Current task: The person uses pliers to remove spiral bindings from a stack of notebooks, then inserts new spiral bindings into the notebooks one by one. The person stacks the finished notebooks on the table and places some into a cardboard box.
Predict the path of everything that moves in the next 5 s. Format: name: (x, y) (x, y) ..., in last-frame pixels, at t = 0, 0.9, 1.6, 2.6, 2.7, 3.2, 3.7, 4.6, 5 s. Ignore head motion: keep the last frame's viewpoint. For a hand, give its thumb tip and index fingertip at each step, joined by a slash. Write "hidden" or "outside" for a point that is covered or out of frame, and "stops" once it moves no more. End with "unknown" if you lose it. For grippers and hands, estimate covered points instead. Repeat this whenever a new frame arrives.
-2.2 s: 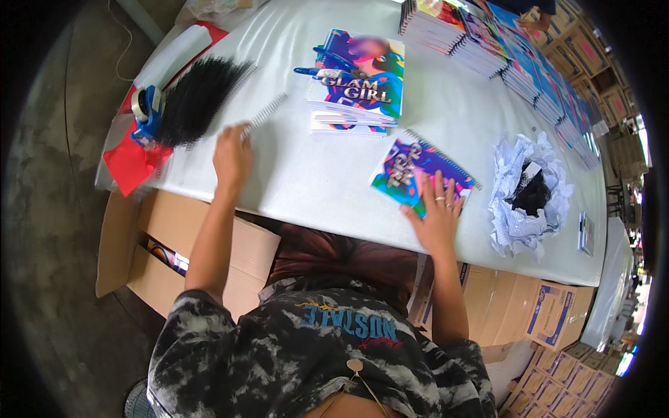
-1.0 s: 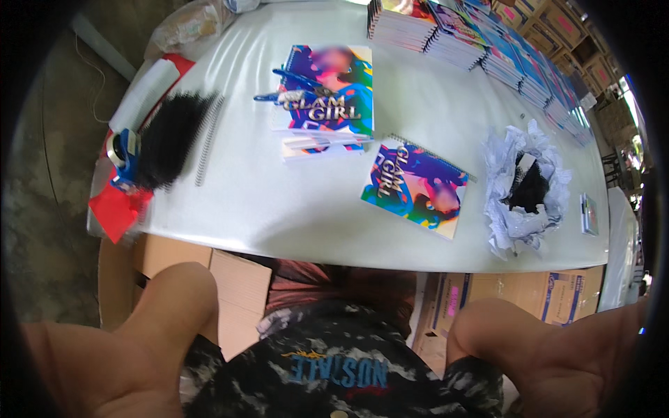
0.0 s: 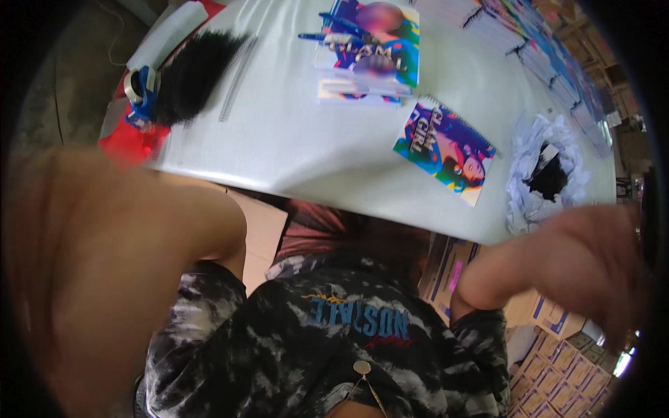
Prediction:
Glam Girl notebook: (371, 44) (473, 129) (374, 167) (392, 160) (392, 160) (385, 162) (377, 164) (351, 182) (357, 188)
black spiral coil: (238, 78) (238, 78) (239, 67) (274, 145) (266, 152) (263, 145) (321, 117) (258, 121) (285, 129)
left hand: (143, 263)/(40, 192) (358, 73)/(351, 17) (245, 62)/(237, 57) (318, 89)/(294, 116) (317, 90)/(290, 116) (312, 90)/(295, 117) (322, 117)/(329, 94) (323, 219)/(313, 161) (326, 209)/(298, 154)

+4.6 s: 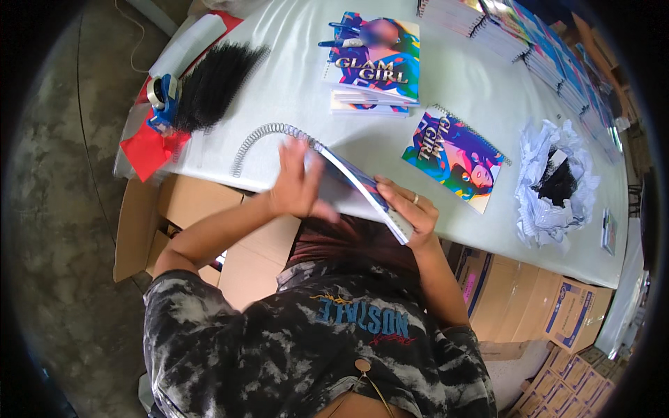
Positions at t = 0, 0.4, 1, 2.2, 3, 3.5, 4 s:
Glam Girl notebook: (355, 186) (360, 192) (358, 183) (334, 144) (396, 207) (455, 159) (462, 139)
black spiral coil: (270, 129) (292, 136) (281, 131) (330, 131) (418, 194) (436, 187) (437, 158)
left hand: (333, 225)/(322, 167) (334, 214)/(305, 159) (352, 229)/(346, 168) (381, 241)/(369, 169) (401, 183)/(401, 174) (412, 160)/(410, 123) (415, 101)/(418, 77)
right hand: (376, 209)/(375, 190) (383, 206)/(385, 186) (377, 199)/(377, 174) (358, 195)/(368, 158) (406, 191)/(420, 189) (467, 211)/(496, 204) (471, 194)/(503, 185)

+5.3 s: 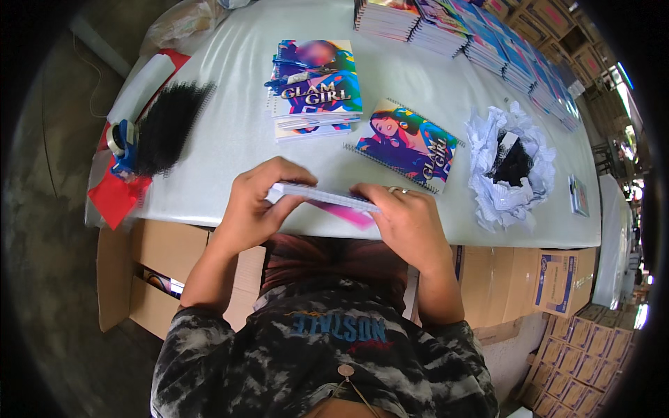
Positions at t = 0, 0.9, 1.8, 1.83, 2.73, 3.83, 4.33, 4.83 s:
Glam Girl notebook: (332, 205) (341, 193) (346, 173) (346, 174) (329, 193) (310, 209) (313, 206) (313, 203)
black spiral coil: hidden (205, 105) (255, 148) (255, 148) (265, 155) (247, 171) (270, 170) (253, 153)
left hand: (308, 202)/(306, 178) (219, 113)/(203, 110) (265, 144)/(264, 156) (264, 143)/(264, 155) (294, 182)/(265, 122) (303, 223)/(252, 155) (314, 256)/(301, 201) (321, 243)/(316, 187)
right hand: (373, 205)/(370, 192) (373, 207)/(368, 192) (381, 188)/(379, 172) (380, 188)/(378, 172) (362, 210)/(359, 191) (336, 227)/(334, 206) (335, 220)/(333, 198) (326, 219)/(325, 193)

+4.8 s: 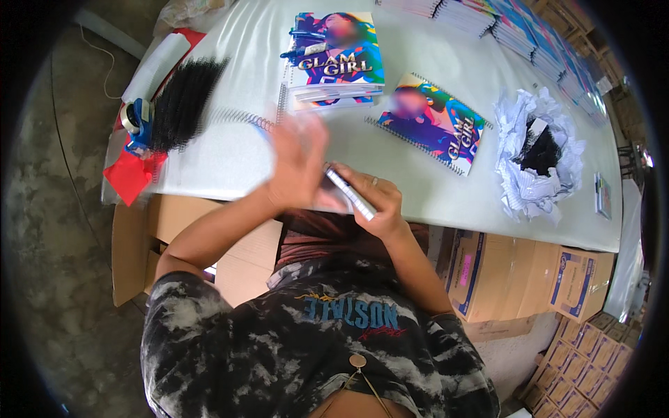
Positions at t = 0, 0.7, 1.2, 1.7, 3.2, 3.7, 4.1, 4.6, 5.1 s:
Glam Girl notebook: (329, 178) (325, 155) (377, 137) (383, 209) (390, 213) (436, 122) (439, 109) stops
Glam Girl notebook: (336, 52) (336, 52) (336, 52) (336, 52) (336, 52) (336, 52) (336, 52) (338, 49) (447, 76)
black spiral coil: (267, 125) (313, 132) (409, 152) (402, 175) (412, 183) (451, 97) (453, 84) (450, 79) (450, 79)
left hand: (336, 219)/(332, 161) (365, 244)/(367, 180) (389, 244)/(380, 158) (397, 176)/(399, 173) (405, 184)/(406, 174) (412, 128)/(397, 91) (413, 136)/(403, 101) (346, 88)/(343, 66) (352, 114)/(305, 75)
right hand: (342, 194)/(341, 166) (348, 186)/(351, 154) (350, 227)/(390, 159) (391, 193)/(391, 187) (420, 190)/(428, 182) (447, 161)/(470, 147) (457, 155)/(480, 141) (498, 143)/(515, 140) (446, 131)/(445, 101)

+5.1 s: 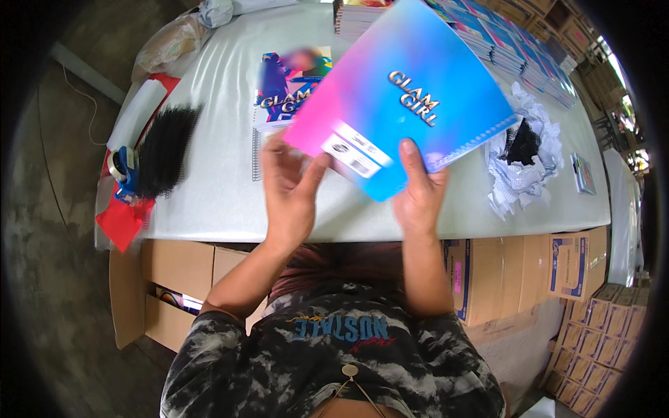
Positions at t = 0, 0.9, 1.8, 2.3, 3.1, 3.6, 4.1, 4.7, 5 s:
Glam Girl notebook: (402, 99) (349, 195) (347, 186) (344, 188) (332, 201) (330, 203) (328, 202) (324, 198) (326, 196)
black spiral coil: (256, 146) (245, 166) (239, 191) (269, 154) (268, 170) (258, 174) (207, 185) (263, 168) (260, 165)
left hand: (317, 152)/(272, 120) (247, 153)/(230, 147) (273, 138)/(277, 162) (280, 152)/(280, 137) (271, 171)/(273, 156) (271, 182)/(269, 168) (272, 175)/(267, 166) (268, 181)/(266, 162) (269, 165)/(270, 150)
right hand: (405, 152)/(402, 124) (384, 208)/(381, 191) (383, 199)/(380, 181) (379, 202)/(373, 185) (369, 217)/(362, 199) (370, 217)/(361, 202) (368, 217)/(358, 200) (363, 213)/(354, 195) (364, 208)/(355, 190)

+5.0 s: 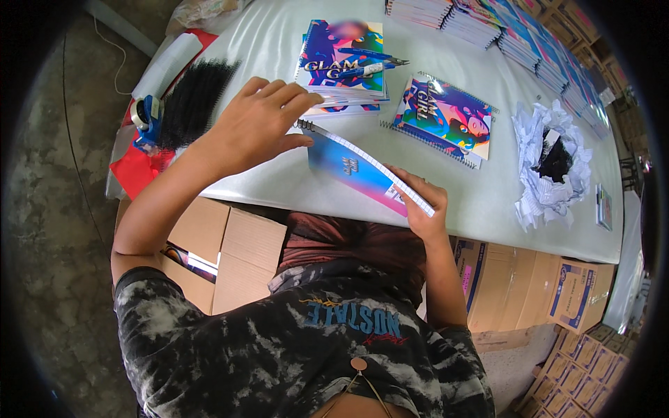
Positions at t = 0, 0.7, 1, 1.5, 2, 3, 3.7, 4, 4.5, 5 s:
Glam Girl notebook: (362, 169) (357, 175) (337, 187) (344, 193) (333, 186) (317, 180) (307, 181) (310, 184) (302, 171) (309, 157)
black spiral coil: (299, 124) (293, 127) (260, 141) (264, 132) (265, 135) (272, 141) (251, 148) (262, 149) (279, 150) (319, 137)
left hand: (307, 127)/(311, 111) (315, 147)/(307, 103) (300, 180)/(248, 115) (319, 223)/(295, 167) (328, 225)/(310, 166) (325, 219)/(304, 152) (327, 215)/(283, 146) (339, 230)/(318, 164) (334, 245)/(320, 170) (362, 251)/(361, 184)
right hand: (397, 190)/(392, 169) (385, 196)/(384, 176) (369, 207)/(368, 186) (358, 208)/(357, 187) (355, 206)/(353, 184) (350, 197)/(341, 172) (327, 199)/(318, 173) (327, 195)/(322, 170) (332, 197)/(323, 169) (334, 199)/(340, 160)

